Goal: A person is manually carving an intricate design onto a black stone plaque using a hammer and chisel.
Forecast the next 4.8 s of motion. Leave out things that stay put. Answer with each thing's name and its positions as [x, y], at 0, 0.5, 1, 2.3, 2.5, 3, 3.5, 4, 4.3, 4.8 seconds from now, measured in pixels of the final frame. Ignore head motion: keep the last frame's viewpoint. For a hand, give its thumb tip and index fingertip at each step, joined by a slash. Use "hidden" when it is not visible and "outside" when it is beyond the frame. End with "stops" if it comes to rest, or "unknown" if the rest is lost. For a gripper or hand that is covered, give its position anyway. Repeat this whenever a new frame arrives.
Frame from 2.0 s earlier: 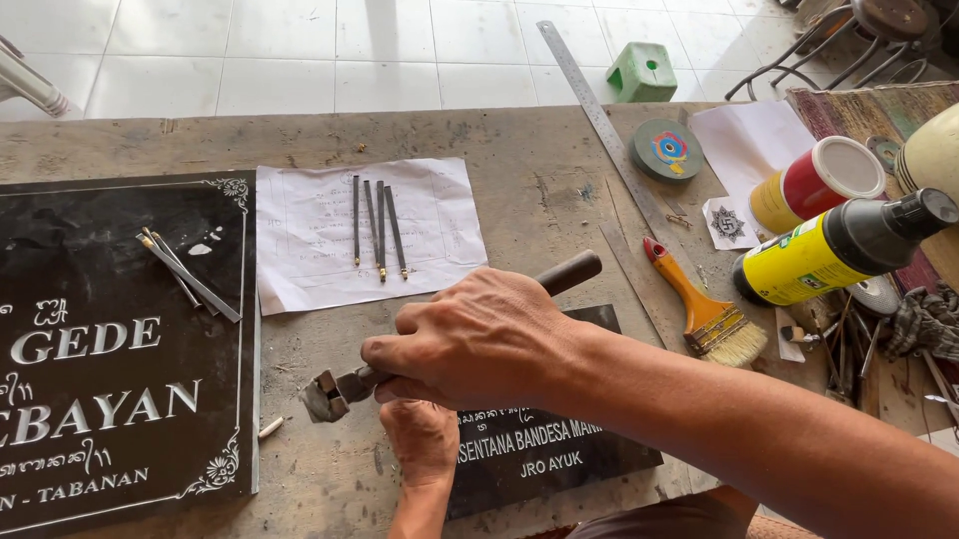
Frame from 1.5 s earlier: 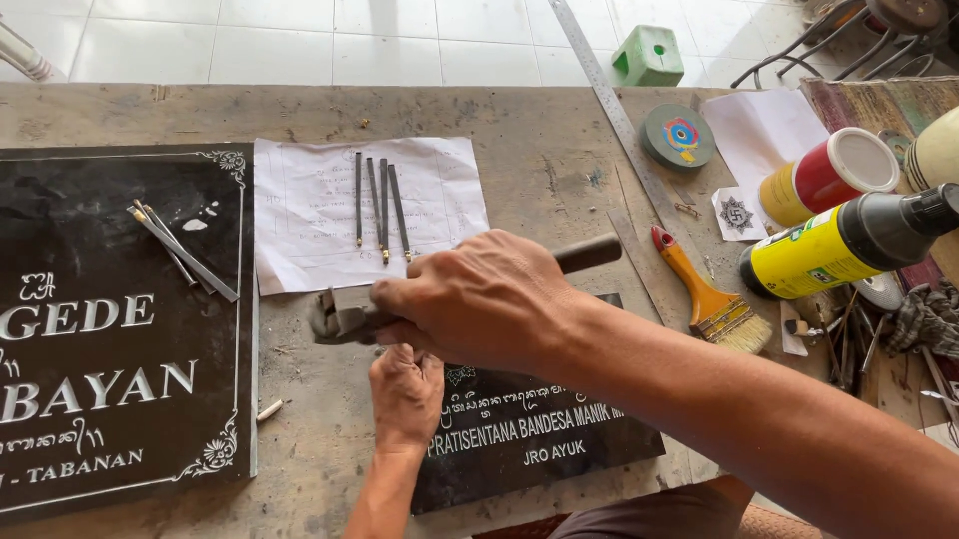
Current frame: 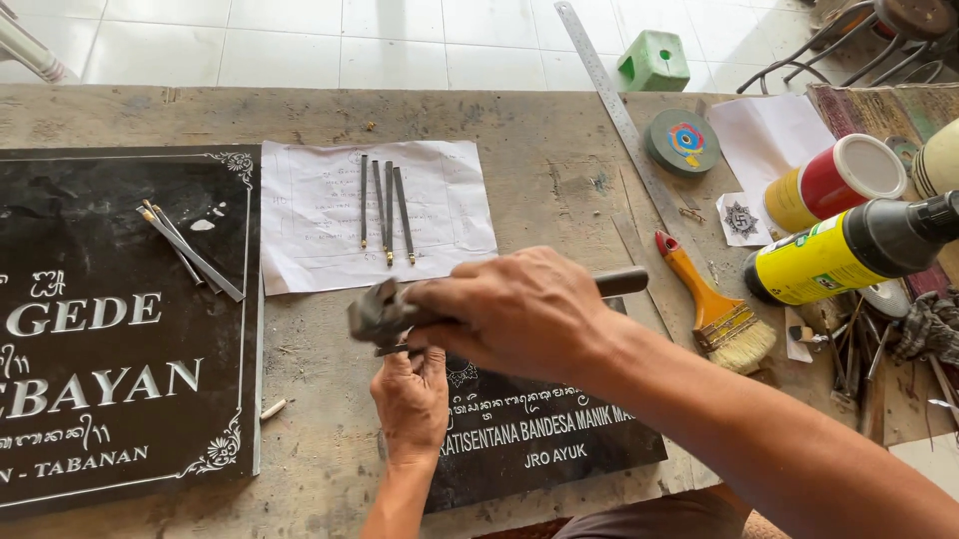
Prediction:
claw hammer with dark handle: [442, 304] [409, 336] [418, 299] [506, 212] [506, 214] [437, 242] [462, 220] [512, 212] [529, 209] [500, 282]
thin metal chisel: [402, 350] hidden hidden [450, 284] [404, 291] [407, 311] [423, 291] [448, 280] [460, 278] [402, 345]
left hand: [439, 342]/[422, 336] [434, 362]/[417, 347] [432, 342]/[423, 326] [473, 316]/[462, 309] [444, 303]/[435, 307] [434, 312]/[426, 317] [442, 300]/[437, 304] [460, 299]/[453, 299] [469, 304]/[462, 302] [438, 333]/[423, 334]
right hand: [418, 331]/[409, 294] [381, 373]/[375, 327] [383, 326]/[413, 305] [470, 217]/[472, 209] [473, 225]/[472, 216] [404, 261]/[402, 241] [429, 232]/[432, 231] [471, 217]/[475, 209] [497, 219]/[498, 212] [473, 297]/[469, 274]

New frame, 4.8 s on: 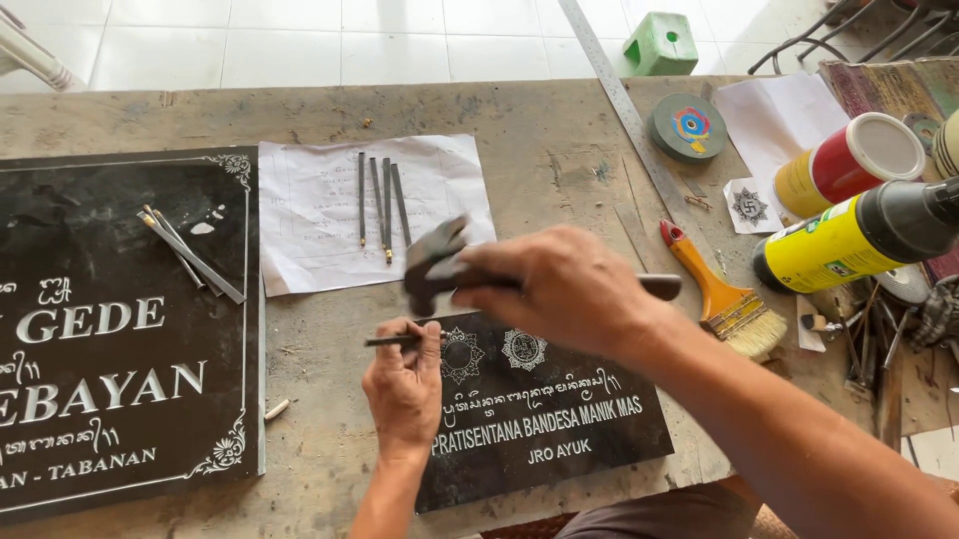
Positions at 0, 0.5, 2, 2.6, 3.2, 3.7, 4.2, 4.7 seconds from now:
claw hammer with dark handle: [491, 277] [400, 328] [571, 246] [638, 268] [569, 238] [517, 218] [513, 281] [427, 338]
thin metal chisel: [399, 341] hidden [487, 293] [522, 299] [484, 287] [448, 278] [364, 310] hidden
left hand: [435, 329]/[420, 330] [429, 353]/[420, 370] [478, 315]/[482, 291] [494, 319]/[516, 307] [481, 321]/[478, 310] [460, 296]/[453, 298] [387, 306]/[392, 298] [420, 359]/[424, 355]
right hand: [463, 293]/[460, 269] [357, 365]/[367, 321] [548, 264]/[554, 258] [623, 281]/[625, 273] [547, 249]/[556, 242] [500, 233]/[504, 216] [483, 294]/[479, 275] [393, 374]/[383, 325]

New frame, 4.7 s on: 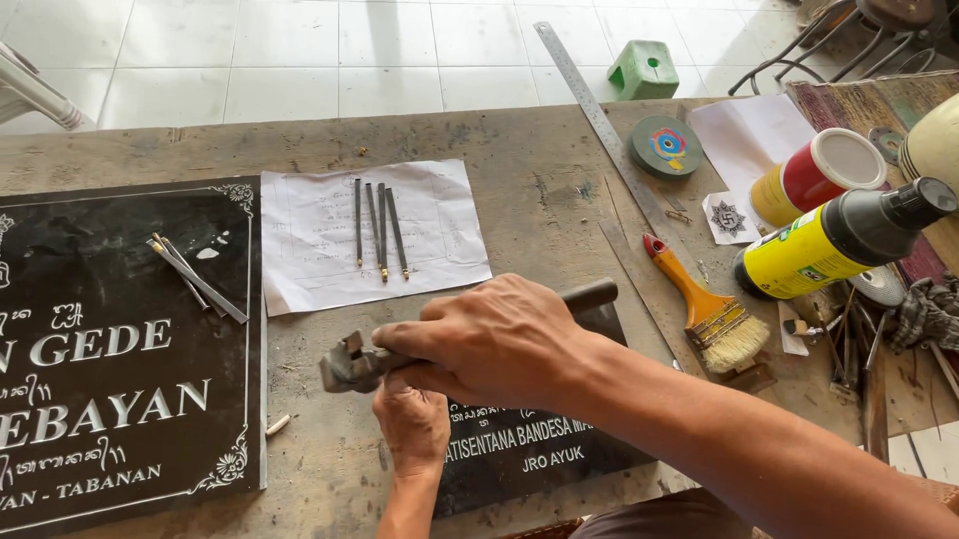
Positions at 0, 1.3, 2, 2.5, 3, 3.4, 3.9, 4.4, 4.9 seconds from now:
claw hammer with dark handle: [423, 347] [503, 243] [534, 302] [543, 276] [473, 213] [507, 219] [529, 231] [583, 255] [597, 254]
thin metal chisel: hidden [378, 311] [265, 406] [430, 290] [434, 283] [449, 280] [458, 292] [489, 294] [369, 257]
left hand: [419, 375]/[423, 370] [396, 326]/[400, 317] [279, 390]/[293, 378] [450, 306]/[441, 305] [452, 303]/[442, 303] [459, 309]/[452, 307] [469, 313]/[459, 307] [481, 323]/[474, 314] [417, 276]/[412, 277]
right hand: [391, 381]/[382, 337] [484, 255]/[486, 257] [515, 307]/[518, 313] [531, 291]/[525, 283] [450, 225]/[454, 218] [483, 224]/[486, 214] [513, 243]/[511, 225] [574, 268]/[573, 259] [574, 266]/[577, 254]

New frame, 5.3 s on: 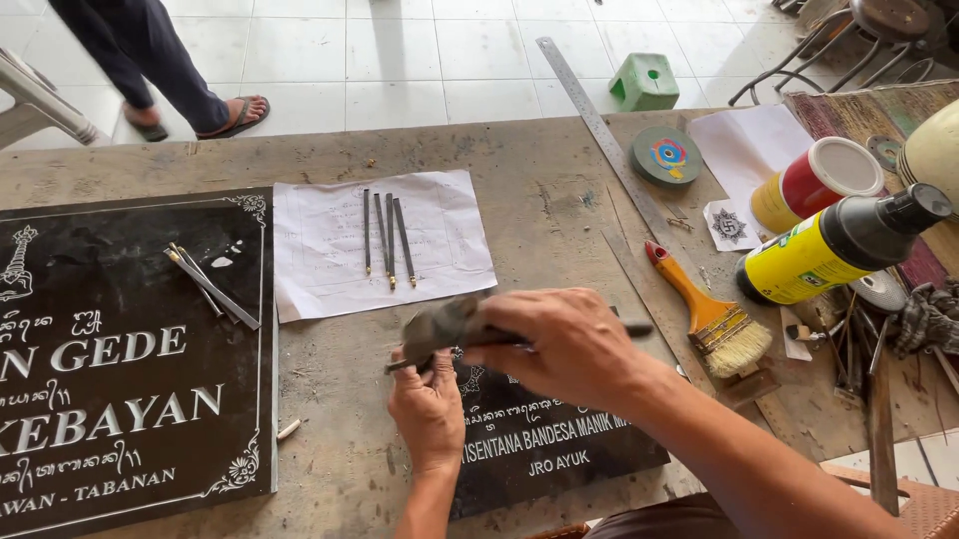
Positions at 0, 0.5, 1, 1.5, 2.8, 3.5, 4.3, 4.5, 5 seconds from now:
claw hammer with dark handle: [487, 329] [414, 350] [415, 299] [504, 294] [420, 275] [465, 232] [532, 271] [521, 291] [665, 307]
thin metal chisel: [417, 361] [420, 357] [423, 354] hidden [416, 324] [435, 301] [400, 340] [393, 339] [553, 326]
left hand: [448, 351]/[427, 349] [441, 373]/[439, 383] [439, 349]/[428, 333] [379, 317]/[371, 311] [437, 331]/[424, 325] [454, 314]/[444, 318] [430, 336]/[417, 335] [417, 335]/[408, 320] [553, 333]/[563, 329]
right hand: [469, 350]/[467, 317] [391, 382]/[382, 340] [387, 318]/[417, 304] [488, 313]/[487, 296] [410, 292]/[431, 279] [455, 252]/[455, 240] [527, 289]/[524, 273] [519, 320]/[514, 289] [654, 324]/[647, 306]

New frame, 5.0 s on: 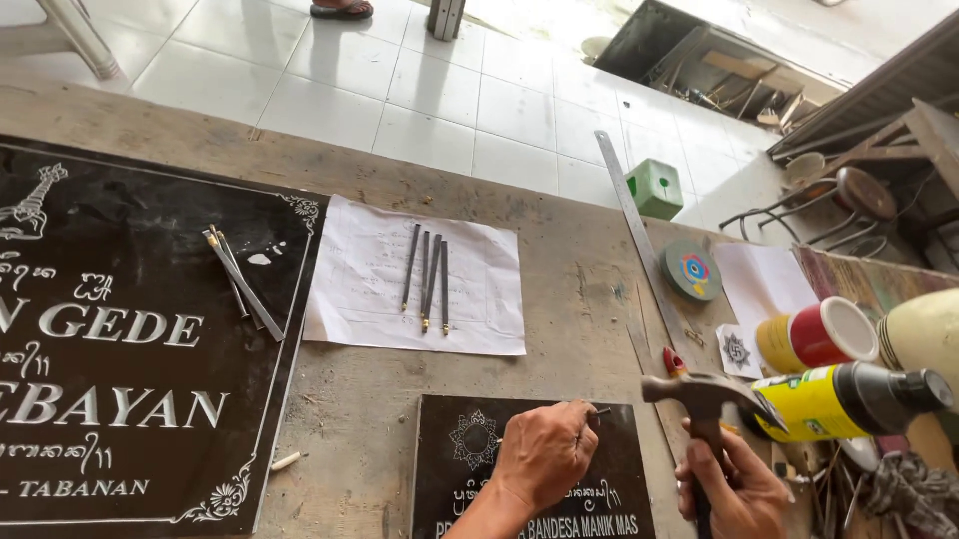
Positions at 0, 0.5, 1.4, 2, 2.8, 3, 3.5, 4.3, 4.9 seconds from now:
claw hammer with dark handle: [704, 427] [689, 441] [656, 415] [599, 316] [630, 340] [583, 373] [566, 417] [494, 389] [553, 311]
thin metal chisel: [587, 415] [531, 419] [538, 402] [528, 341] [359, 355] [430, 405] hidden hidden [475, 350]
left hand: [588, 423]/[595, 420] [581, 435]/[557, 449] [569, 390]/[554, 415] [527, 347]/[531, 366] [414, 357]/[410, 347] [454, 402]/[443, 399] [447, 428]/[444, 424] [449, 417]/[440, 420] [498, 382]/[490, 378]
right hand: [692, 441]/[683, 420] [676, 452]/[675, 430] [638, 424]/[641, 409] [591, 325]/[594, 318] [609, 360]/[608, 333] [575, 389]/[577, 378] [548, 444]/[545, 406] [480, 391]/[497, 396] [532, 320]/[526, 305]

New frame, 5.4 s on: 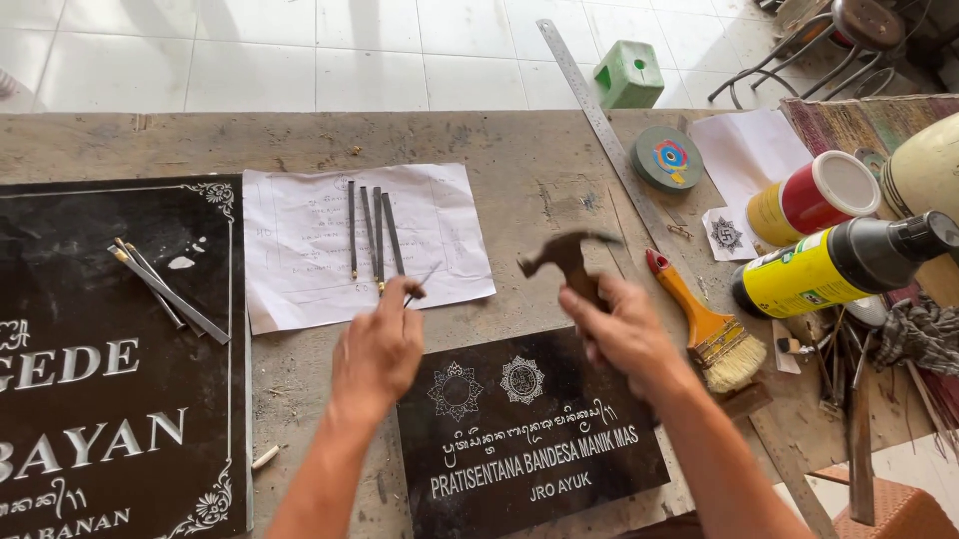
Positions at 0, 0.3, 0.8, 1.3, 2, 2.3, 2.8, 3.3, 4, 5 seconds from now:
claw hammer with dark handle: [581, 281] [570, 336] [566, 336] [570, 337] [570, 330] [523, 302] [530, 325] [473, 322] [415, 284] [368, 321]
thin metal chisel: [415, 290] [343, 306] [252, 383] [224, 386] [241, 370] [393, 351] [389, 335] [394, 365] [384, 342] hidden
left hand: [429, 324]/[436, 315] [347, 337]/[348, 325] [284, 369]/[284, 362] [258, 365]/[252, 348] [284, 349]/[277, 333] [421, 355]/[410, 351] [430, 345]/[416, 332] [421, 350]/[408, 359] [419, 348]/[403, 348] [404, 382]/[403, 383]
right hand: [556, 292]/[560, 299] [549, 343]/[557, 353] [551, 351]/[553, 355] [558, 349]/[556, 348] [549, 340]/[551, 347] [514, 323]/[521, 314] [495, 345]/[506, 319] [441, 351]/[456, 320] [384, 303]/[418, 297] [340, 342]/[401, 334]

